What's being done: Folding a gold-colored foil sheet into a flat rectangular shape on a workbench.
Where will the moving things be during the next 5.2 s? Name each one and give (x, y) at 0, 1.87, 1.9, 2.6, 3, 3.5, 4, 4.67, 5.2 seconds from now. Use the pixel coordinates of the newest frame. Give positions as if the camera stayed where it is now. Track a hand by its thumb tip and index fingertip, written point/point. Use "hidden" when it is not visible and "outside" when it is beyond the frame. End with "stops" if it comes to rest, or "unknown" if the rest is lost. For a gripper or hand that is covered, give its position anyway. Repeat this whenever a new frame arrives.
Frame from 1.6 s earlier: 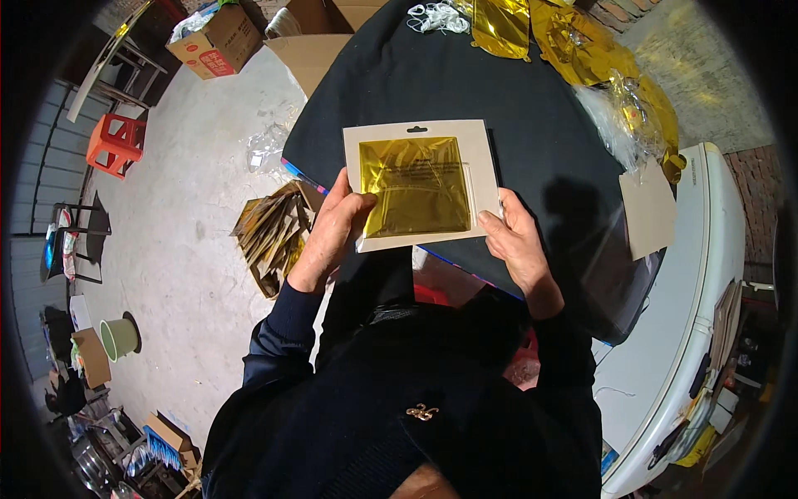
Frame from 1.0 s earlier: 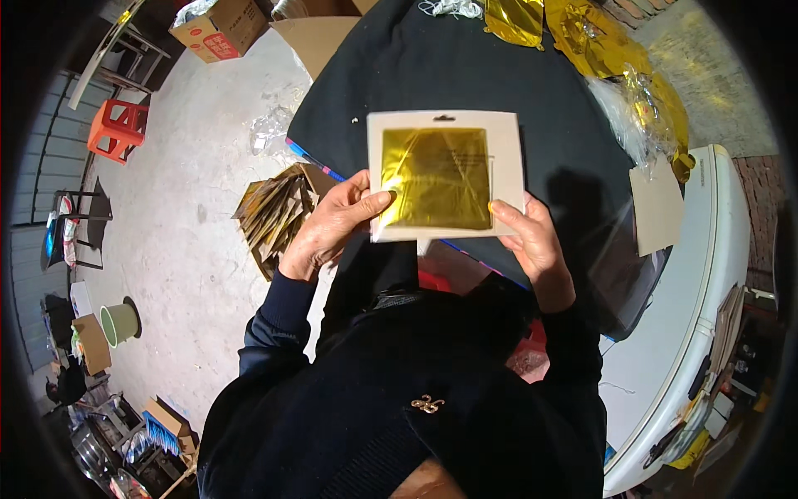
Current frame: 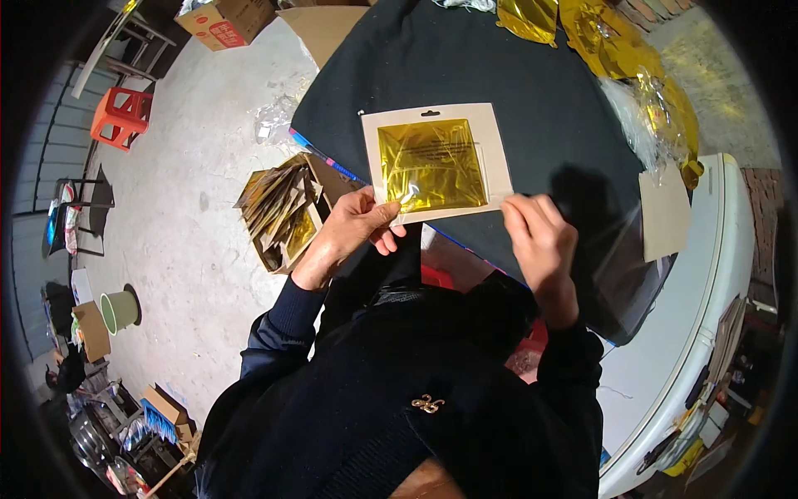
packaged gold foil with cardboard backing: (436, 163) (258, 193) (261, 187) hidden hidden hidden hidden hidden hidden
gold foil letter A balloon: (594, 37) (594, 37) (594, 37) (599, 25) (602, 23) (594, 20) (612, 27) hidden hidden
left hand: (396, 202)/(399, 206) (254, 198)/(243, 185) (255, 189)/(245, 176) (485, 24)/(501, 9) (587, 69)/(595, 40) (589, 75)/(590, 50) unknown
right hand: (502, 222)/(519, 191) (551, 109)/(569, 78) (558, 100)/(574, 72) (589, 55)/(599, 56) (590, 51)/(597, 56) (600, 46)/(606, 50) (649, 22)/(645, 24) unknown

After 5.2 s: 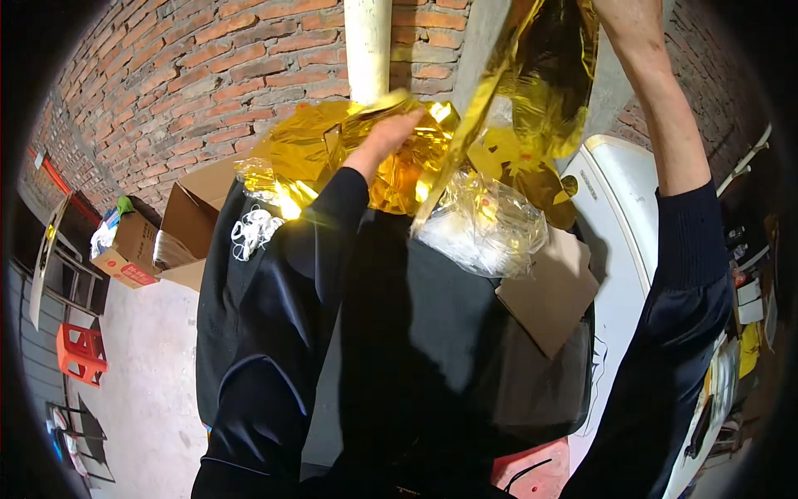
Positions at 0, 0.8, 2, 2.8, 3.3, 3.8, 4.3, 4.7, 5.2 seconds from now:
gold foil letter A balloon: (536, 75) (466, 125) (340, 342) (346, 341) (350, 346) (353, 375) (355, 366) stops
crumpled gold foil balloon: (405, 152) (383, 173) (383, 173) (383, 173) (383, 173) (383, 173) (393, 154) (406, 147) (407, 145)
left hand: (443, 118)/(424, 113) (447, 97)/(357, 9) (303, 326)/(297, 303) (267, 341)/(270, 308) (298, 356)/(302, 341) (364, 381)/(361, 333) (385, 352)/(380, 304) (389, 351)/(383, 304) unknown
right hand: outside outside (422, 309)/(400, 303) (427, 333)/(418, 316) (399, 388)/(368, 373) (382, 444)/(357, 425) (423, 171)/(426, 159) (426, 137)/(441, 122) (413, 152)/(429, 127)

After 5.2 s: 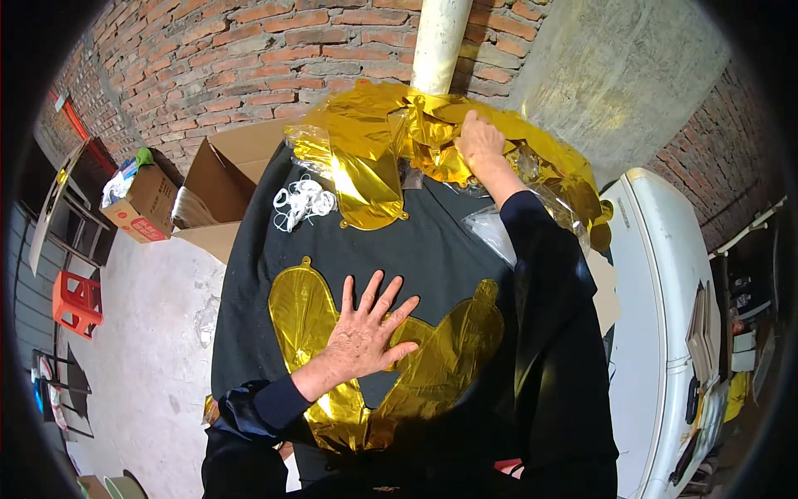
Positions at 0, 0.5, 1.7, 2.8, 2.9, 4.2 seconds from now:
crumpled gold foil balloon: (449, 137) (437, 134) (467, 102) (470, 132) (470, 132) (461, 150)
gold foil balloon with red valve mark: (365, 165) (365, 165) (365, 165) (365, 165) (365, 165) (349, 157)
right hand: (450, 144)/(469, 121) (448, 116)/(445, 111) (514, 139)/(542, 98) (567, 119)/(553, 107) (565, 116)/(549, 103) (384, 210)/(384, 206)

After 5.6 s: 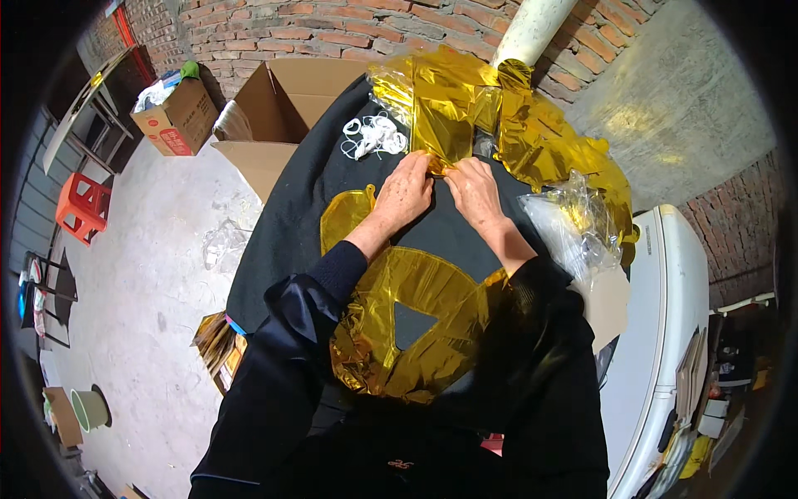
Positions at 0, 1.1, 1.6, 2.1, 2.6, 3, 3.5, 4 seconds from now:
gold foil balloon with red valve mark: (443, 115) (444, 111) (455, 84) (461, 95) (457, 82) (453, 79) (489, 32) (538, 125)
left hand: (430, 181)/(429, 155) (437, 177)/(433, 157) (450, 133)/(440, 96) (447, 119)/(441, 109) (438, 105)/(430, 103) (463, 130)/(454, 117) (469, 121)/(463, 93) (461, 93)/(484, 100)
right hand: (448, 180)/(447, 173) (459, 146)/(464, 153) (502, 75)/(503, 80) (473, 91)/(490, 87) (459, 113)/(475, 112) (485, 84)/(493, 79) (579, 12)/(578, 1) (587, 205)/(583, 193)

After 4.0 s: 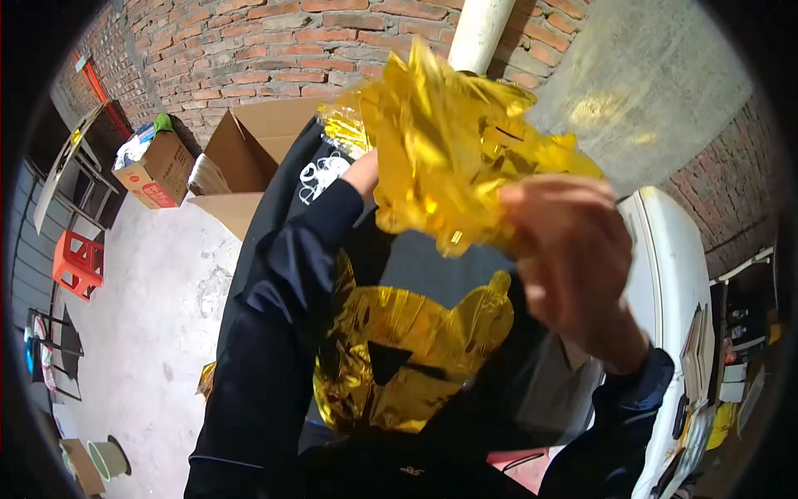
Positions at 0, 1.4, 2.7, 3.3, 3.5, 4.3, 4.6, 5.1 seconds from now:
gold foil balloon with red valve mark: (446, 156) (398, 342) (395, 342) (398, 331) (396, 328) (404, 330) (402, 336) (402, 336)
left hand: (409, 116)/(435, 118) (352, 367)/(340, 333) (354, 348)/(345, 314) (361, 348)/(354, 317) (360, 344)/(353, 316) (361, 356)/(359, 330) (380, 360)/(379, 328) (394, 376)/(394, 336)
right hand: (528, 226)/(518, 215) (392, 440)/(385, 433) (425, 336)/(432, 304) (415, 241)/(429, 213) (417, 230)/(434, 220) (427, 220)/(447, 219) (420, 233)/(446, 234) (414, 236)/(434, 231)

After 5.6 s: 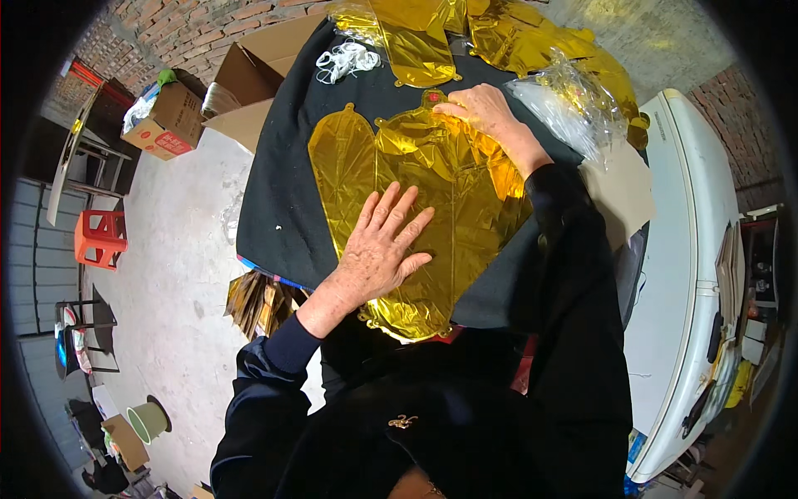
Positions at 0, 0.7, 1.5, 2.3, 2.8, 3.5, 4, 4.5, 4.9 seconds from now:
left hand: (432, 258)/(431, 210) (445, 252)/(448, 199) (368, 242)/(378, 214) (384, 254)/(396, 218) (455, 225)/(454, 178) (453, 227)/(451, 176) (450, 228)/(447, 179) (439, 229)/(435, 180) (454, 233)/(456, 184)
right hand: (434, 109)/(458, 108) (441, 107)/(464, 108) (477, 282)/(474, 267) (440, 303)/(440, 278) (440, 293)/(441, 270) (485, 112)/(508, 98) (553, 55)/(553, 35) (599, 111)/(607, 102) (605, 112)/(603, 114)

